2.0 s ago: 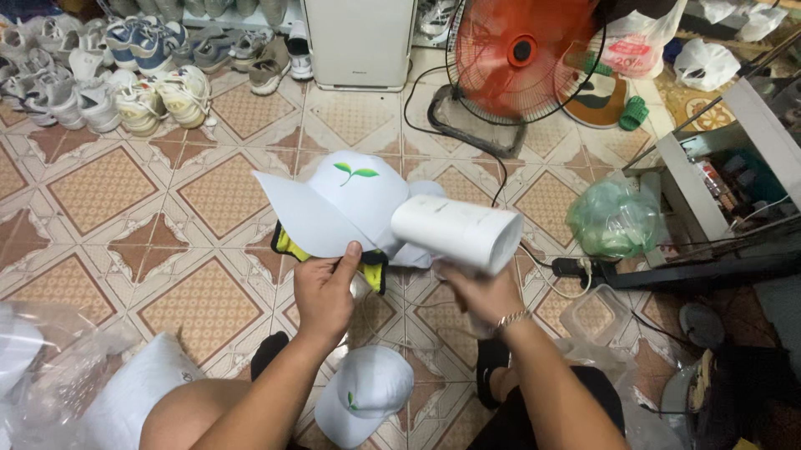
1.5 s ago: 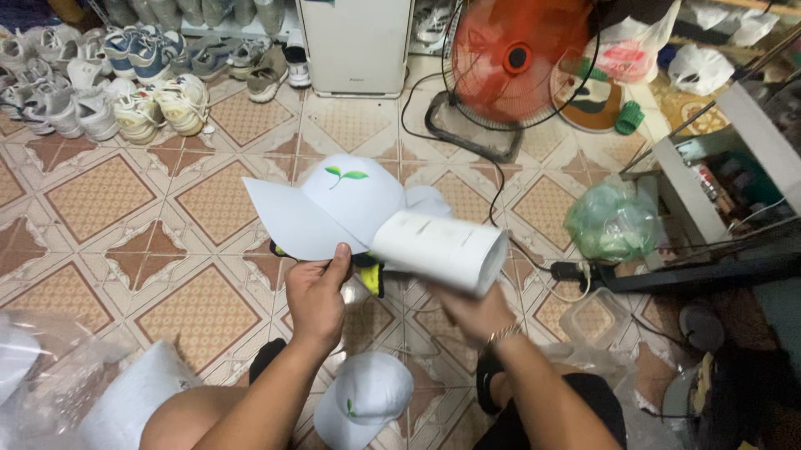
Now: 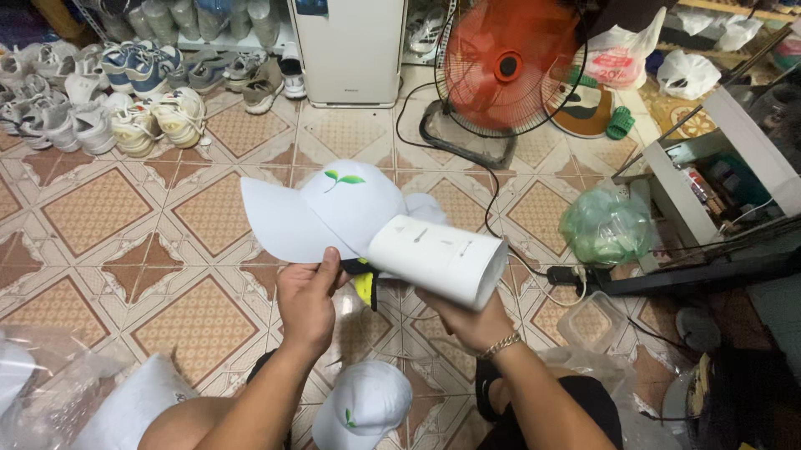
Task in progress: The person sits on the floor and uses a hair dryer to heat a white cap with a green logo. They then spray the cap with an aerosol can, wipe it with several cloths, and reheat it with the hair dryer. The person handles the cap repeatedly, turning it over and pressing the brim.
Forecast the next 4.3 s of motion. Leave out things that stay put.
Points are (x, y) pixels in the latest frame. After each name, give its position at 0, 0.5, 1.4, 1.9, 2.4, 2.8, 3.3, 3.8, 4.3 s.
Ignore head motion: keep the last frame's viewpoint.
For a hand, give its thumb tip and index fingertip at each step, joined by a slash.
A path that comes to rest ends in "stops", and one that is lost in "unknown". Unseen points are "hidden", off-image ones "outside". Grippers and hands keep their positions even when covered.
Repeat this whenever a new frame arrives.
white cap with green leaf logo: (330, 211) (345, 219) (436, 235) (414, 236) (409, 262) (393, 213) (387, 215) (387, 221) (381, 228)
white hair dryer: (438, 261) (465, 223) (526, 211) (535, 220) (522, 219) (510, 215) (470, 219) (456, 236) (459, 231)
green watermelon-patterned ball: hidden hidden (402, 180) (385, 182) (372, 217) (351, 191) (347, 192) (346, 199) (344, 205)
yellow and black cloth: (359, 276) (359, 276) (349, 262) (340, 255) (330, 246) (321, 239) stops
left hand: (332, 248)/(350, 261) (349, 258)/(357, 281) (380, 345)/(383, 291) (326, 274)/(351, 232) (372, 282)/(380, 266) (366, 261)/(367, 255) (380, 268)/(365, 258) (377, 273)/(363, 257) (380, 273)/(357, 267)
right hand: (426, 279)/(438, 259) (440, 271)/(453, 276) (497, 228)/(472, 213) (486, 237)/(489, 245) (476, 245)/(474, 239) (477, 237)/(479, 240) (445, 260)/(457, 262) (444, 260)/(453, 263) (442, 272)/(451, 270)

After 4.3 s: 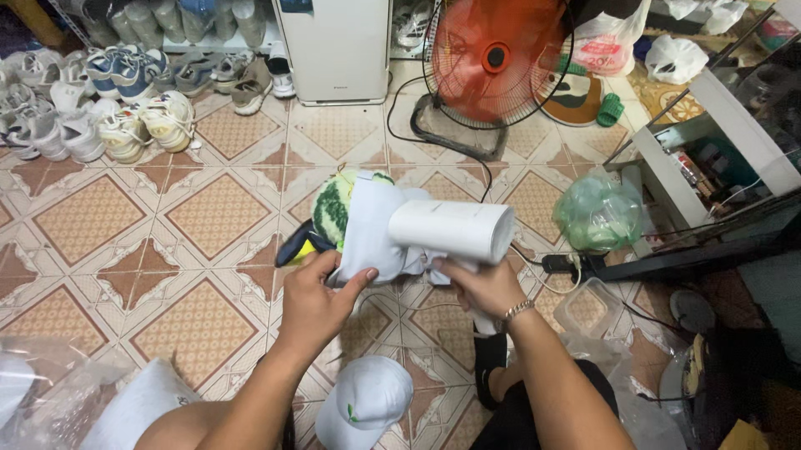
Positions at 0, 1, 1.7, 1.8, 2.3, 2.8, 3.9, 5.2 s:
white cap with green leaf logo: (372, 231) (373, 238) (372, 242) (372, 241) (372, 239) (369, 239) (383, 257) (375, 261)
white hair dryer: (451, 231) (448, 246) (451, 244) (452, 239) (467, 231) (470, 231) (453, 239) (432, 259)
green watermelon-patterned ball: (333, 209) (336, 214) (335, 218) (335, 217) (334, 212) (327, 211) (353, 227) (352, 234)
left hand: (372, 276)/(349, 270) (371, 281)/(349, 272) (367, 282)/(351, 277) (366, 284)/(350, 277) (358, 282)/(347, 277) (354, 280)/(344, 278) (364, 299)/(349, 280) (376, 305)/(358, 280)
right hand: (435, 273)/(444, 270) (441, 278)/(448, 272) (445, 273)/(455, 273) (446, 270)/(456, 274) (455, 269)/(462, 273) (458, 271)/(465, 272) (444, 278)/(452, 269) (432, 293)/(438, 256)

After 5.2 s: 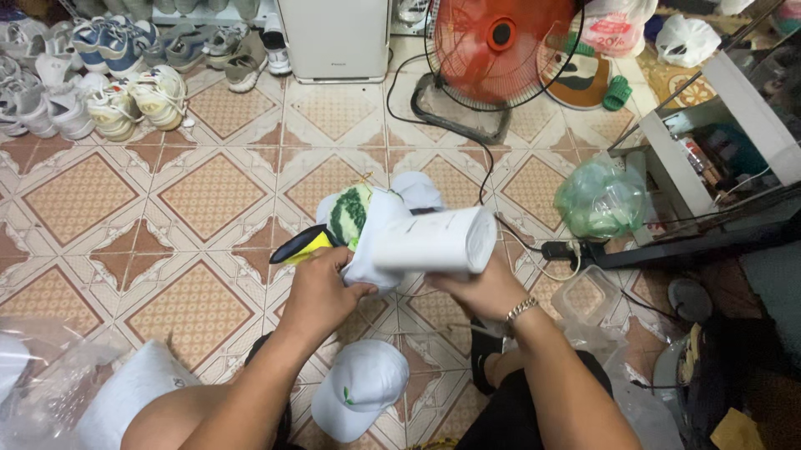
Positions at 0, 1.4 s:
white cap with green leaf logo: (374, 244) (388, 277)
white hair dryer: (433, 243) (481, 206)
left hand: (375, 289)/(357, 264) (330, 221)/(371, 232)
right hand: (432, 277)/(439, 239) (449, 233)/(446, 235)

